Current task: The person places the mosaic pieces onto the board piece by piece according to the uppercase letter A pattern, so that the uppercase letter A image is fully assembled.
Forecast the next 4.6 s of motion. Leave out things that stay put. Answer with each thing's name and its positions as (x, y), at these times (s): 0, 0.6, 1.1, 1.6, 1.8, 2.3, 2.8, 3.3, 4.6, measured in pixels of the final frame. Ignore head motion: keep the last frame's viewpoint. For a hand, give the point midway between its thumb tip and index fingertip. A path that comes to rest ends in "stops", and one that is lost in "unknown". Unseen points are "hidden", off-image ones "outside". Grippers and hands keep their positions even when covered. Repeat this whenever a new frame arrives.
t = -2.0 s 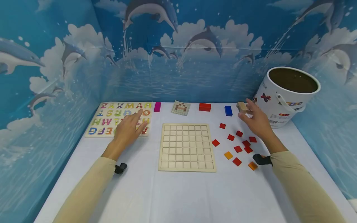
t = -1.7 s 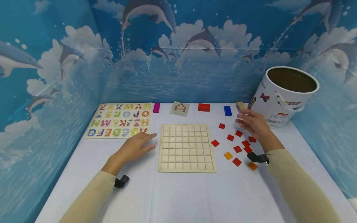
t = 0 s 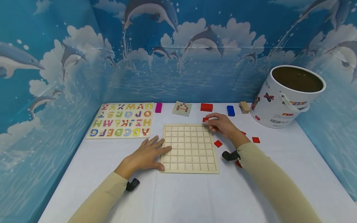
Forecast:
red square mosaic tile: (205, 120) (187, 128) stops
red square mosaic tile: (218, 144) (218, 144) (218, 144) (218, 144) (218, 144) (218, 144) (218, 144) (220, 143) (195, 132)
right hand: (211, 119) (193, 128) (197, 126) (238, 126) (241, 129) (226, 139) (222, 144) (223, 144) (201, 133)

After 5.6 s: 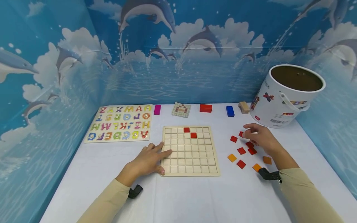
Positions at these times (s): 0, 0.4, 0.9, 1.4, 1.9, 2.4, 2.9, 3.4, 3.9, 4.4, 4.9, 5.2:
red square mosaic tile: (242, 134) (242, 134) (243, 133) (239, 127) (211, 130) (201, 141) stops
red square mosaic tile: (256, 140) (256, 140) (256, 140) (256, 140) (256, 140) (256, 140) (256, 140) (256, 140) (255, 140) (256, 140) (246, 136) (224, 136)
right hand: (247, 130) (248, 132) (246, 134) (242, 127) (217, 131) (206, 141) (210, 139) (245, 133) (259, 136) (260, 141) (249, 133) (229, 136)

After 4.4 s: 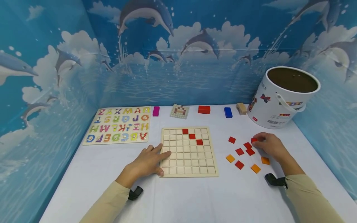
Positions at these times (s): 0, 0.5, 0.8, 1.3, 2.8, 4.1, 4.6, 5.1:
red square mosaic tile: (254, 140) (244, 136) (222, 137) (202, 147) stops
red square mosaic tile: (232, 140) (232, 140) (232, 140) (232, 140) (231, 140) (212, 144) (203, 153) (202, 155)
right hand: (258, 141) (246, 133) (227, 137) (208, 147) (236, 135) (215, 145) (208, 155) (212, 152)

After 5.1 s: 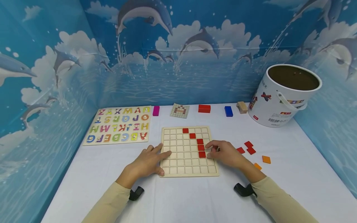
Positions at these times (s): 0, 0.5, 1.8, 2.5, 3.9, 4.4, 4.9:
red square mosaic tile: (248, 144) (248, 144) (229, 126) (182, 135) (180, 137) stops
right hand: (212, 152) (249, 139) (231, 126) (187, 136) (248, 141) (251, 150) (253, 149)

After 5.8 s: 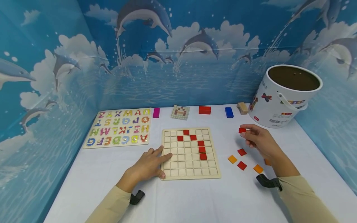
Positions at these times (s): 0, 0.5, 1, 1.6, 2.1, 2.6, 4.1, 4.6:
red square mosaic tile: (242, 130) (208, 129) (178, 142) (173, 145) stops
red square mosaic tile: (242, 152) (242, 152) (242, 152) (242, 152) (242, 152) (241, 151) (231, 138) (195, 142)
right hand: (246, 129) (214, 128) (183, 142) (188, 140) (238, 139) (245, 149) (236, 137) (202, 142)

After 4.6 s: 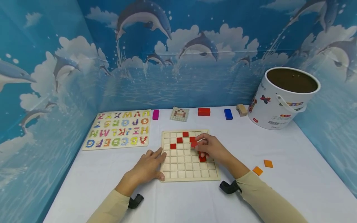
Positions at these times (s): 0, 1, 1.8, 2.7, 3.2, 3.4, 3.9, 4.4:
red square mosaic tile: (194, 144) (173, 153) stops
red square mosaic tile: hidden hidden (240, 166) (234, 151) (194, 149) (180, 155) (173, 159) (173, 159)
right hand: (201, 144) (211, 148) (243, 165) (237, 152) (199, 149) (186, 154) (180, 159) (204, 157)

